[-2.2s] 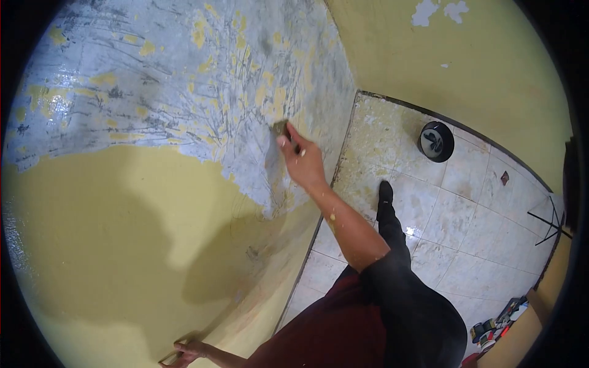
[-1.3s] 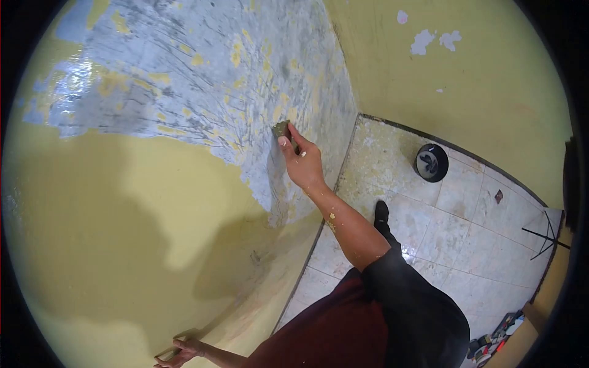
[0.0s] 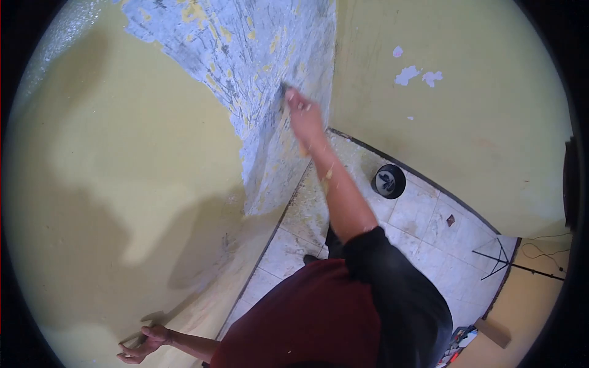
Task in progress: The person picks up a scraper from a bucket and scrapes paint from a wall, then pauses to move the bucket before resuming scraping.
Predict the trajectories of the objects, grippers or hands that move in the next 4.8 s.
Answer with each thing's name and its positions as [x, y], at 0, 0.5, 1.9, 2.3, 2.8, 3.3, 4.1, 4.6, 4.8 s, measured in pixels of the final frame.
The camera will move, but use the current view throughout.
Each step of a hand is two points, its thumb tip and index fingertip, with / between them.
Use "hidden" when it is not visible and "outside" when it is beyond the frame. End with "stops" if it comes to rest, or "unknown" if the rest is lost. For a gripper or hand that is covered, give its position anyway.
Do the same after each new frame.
metal paint scraper: [288, 92] [288, 93] [298, 61] [300, 65] [295, 64] [287, 52] [289, 55] [275, 55] [273, 12]
right hand: [288, 89]/[292, 91] [286, 91]/[290, 91] [295, 63]/[304, 59] [298, 66]/[309, 60] [289, 69]/[298, 63] [283, 64]/[294, 53] [286, 55]/[298, 45] [276, 51]/[289, 29] [270, 34]/[285, 13]

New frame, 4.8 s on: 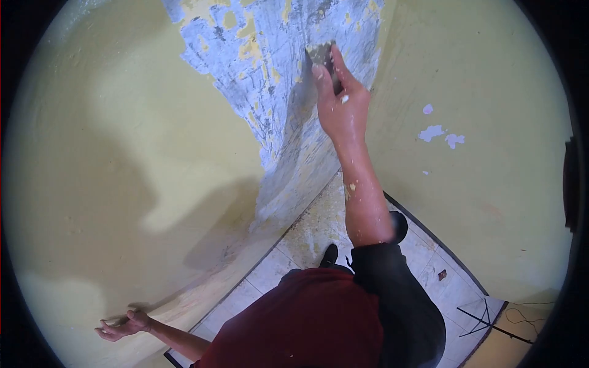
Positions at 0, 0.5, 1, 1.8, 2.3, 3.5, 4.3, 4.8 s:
metal paint scraper: [323, 58] [313, 81] [316, 3] [305, 4] [303, 13] [316, 6] outside outside
right hand: [315, 81]/[333, 61] [309, 86]/[326, 62] [313, 27]/[330, 8] [296, 5]/outside [296, 19]/[320, 3] [304, 11]/[332, 1] outside outside

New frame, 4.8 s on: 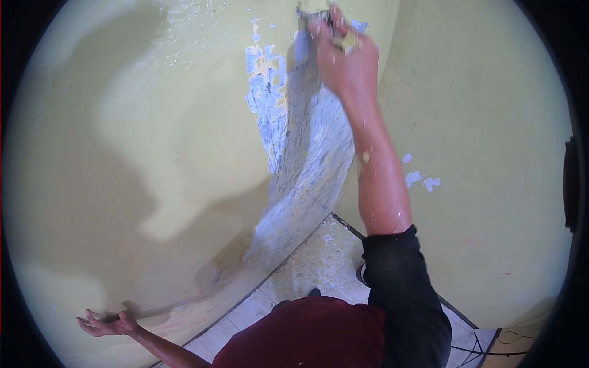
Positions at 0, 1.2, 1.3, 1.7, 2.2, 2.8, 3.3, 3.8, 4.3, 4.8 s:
metal paint scraper: [320, 20] [345, 209] [350, 160] [354, 60] [345, 60] [346, 54] [339, 57] [343, 27] [337, 52] [332, 55]
left hand: [120, 313]/[83, 308] [115, 306]/[82, 311] [115, 306]/[82, 310] [114, 305]/[82, 310] [115, 303]/[82, 308] [114, 301]/[83, 307] [113, 303]/[83, 307] [114, 306]/[83, 309] stops
right hand: [311, 28]/[329, 25] [345, 215]/[343, 206] [352, 179]/[352, 163] [360, 94]/[357, 74] [359, 92]/[354, 73] [362, 89]/[359, 72] [355, 88]/[352, 69] [354, 74]/[353, 54] [355, 88]/[351, 67] [348, 85]/[346, 65]

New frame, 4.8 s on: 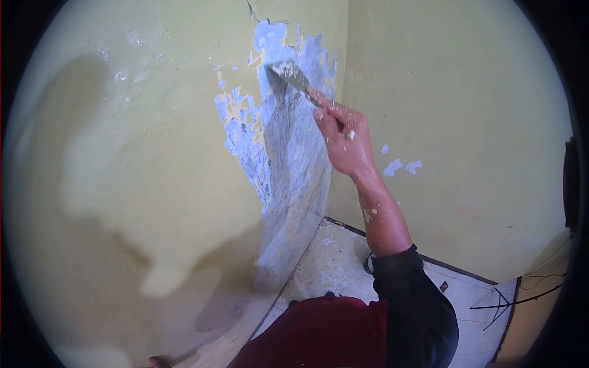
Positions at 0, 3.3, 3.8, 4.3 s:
metal paint scraper: [294, 78] hidden hidden [334, 121]

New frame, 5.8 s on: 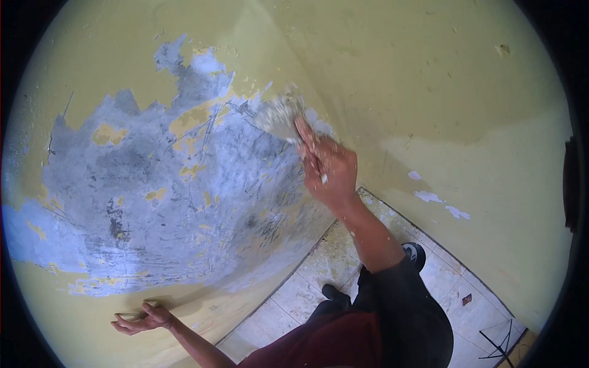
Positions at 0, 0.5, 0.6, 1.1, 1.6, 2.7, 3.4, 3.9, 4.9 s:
metal paint scraper: [286, 121] [287, 141] [288, 140] [286, 138] [275, 118] [236, 72] [288, 115] [297, 104] [314, 131]
right hand: [309, 157]/[300, 123] [309, 166]/[299, 134] [311, 173]/[302, 142] [308, 168]/[298, 134] [311, 148]/[291, 115] [268, 113]/[251, 70] [316, 153]/[305, 122] [321, 143]/[312, 111] [331, 151]/[322, 128]

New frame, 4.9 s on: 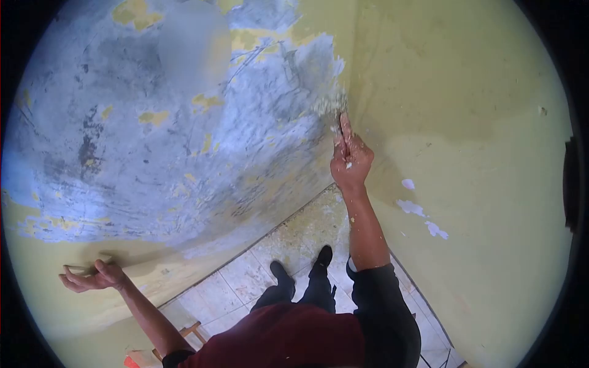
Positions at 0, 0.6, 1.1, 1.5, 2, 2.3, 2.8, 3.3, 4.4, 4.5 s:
metal paint scraper: [333, 108] [330, 102] [328, 64] [326, 59] [313, 64] [296, 92] [296, 63] [289, 36] [220, 88] [285, 50]
left hand: [94, 262]/[63, 267] [95, 260]/[63, 271] [94, 266]/[62, 263] [93, 267]/[61, 263] [93, 267]/[62, 264] [93, 271]/[62, 264] [93, 273]/[62, 263] [95, 279]/[64, 264] stops
right hand: [341, 133]/[344, 107] [343, 136]/[344, 107] [345, 111]/[344, 72] [340, 105]/[338, 64] [330, 112]/[328, 73] [318, 122]/[314, 83] [312, 119]/[315, 77] [286, 97]/[300, 57] [249, 133]/[240, 136] [262, 116]/[252, 120]

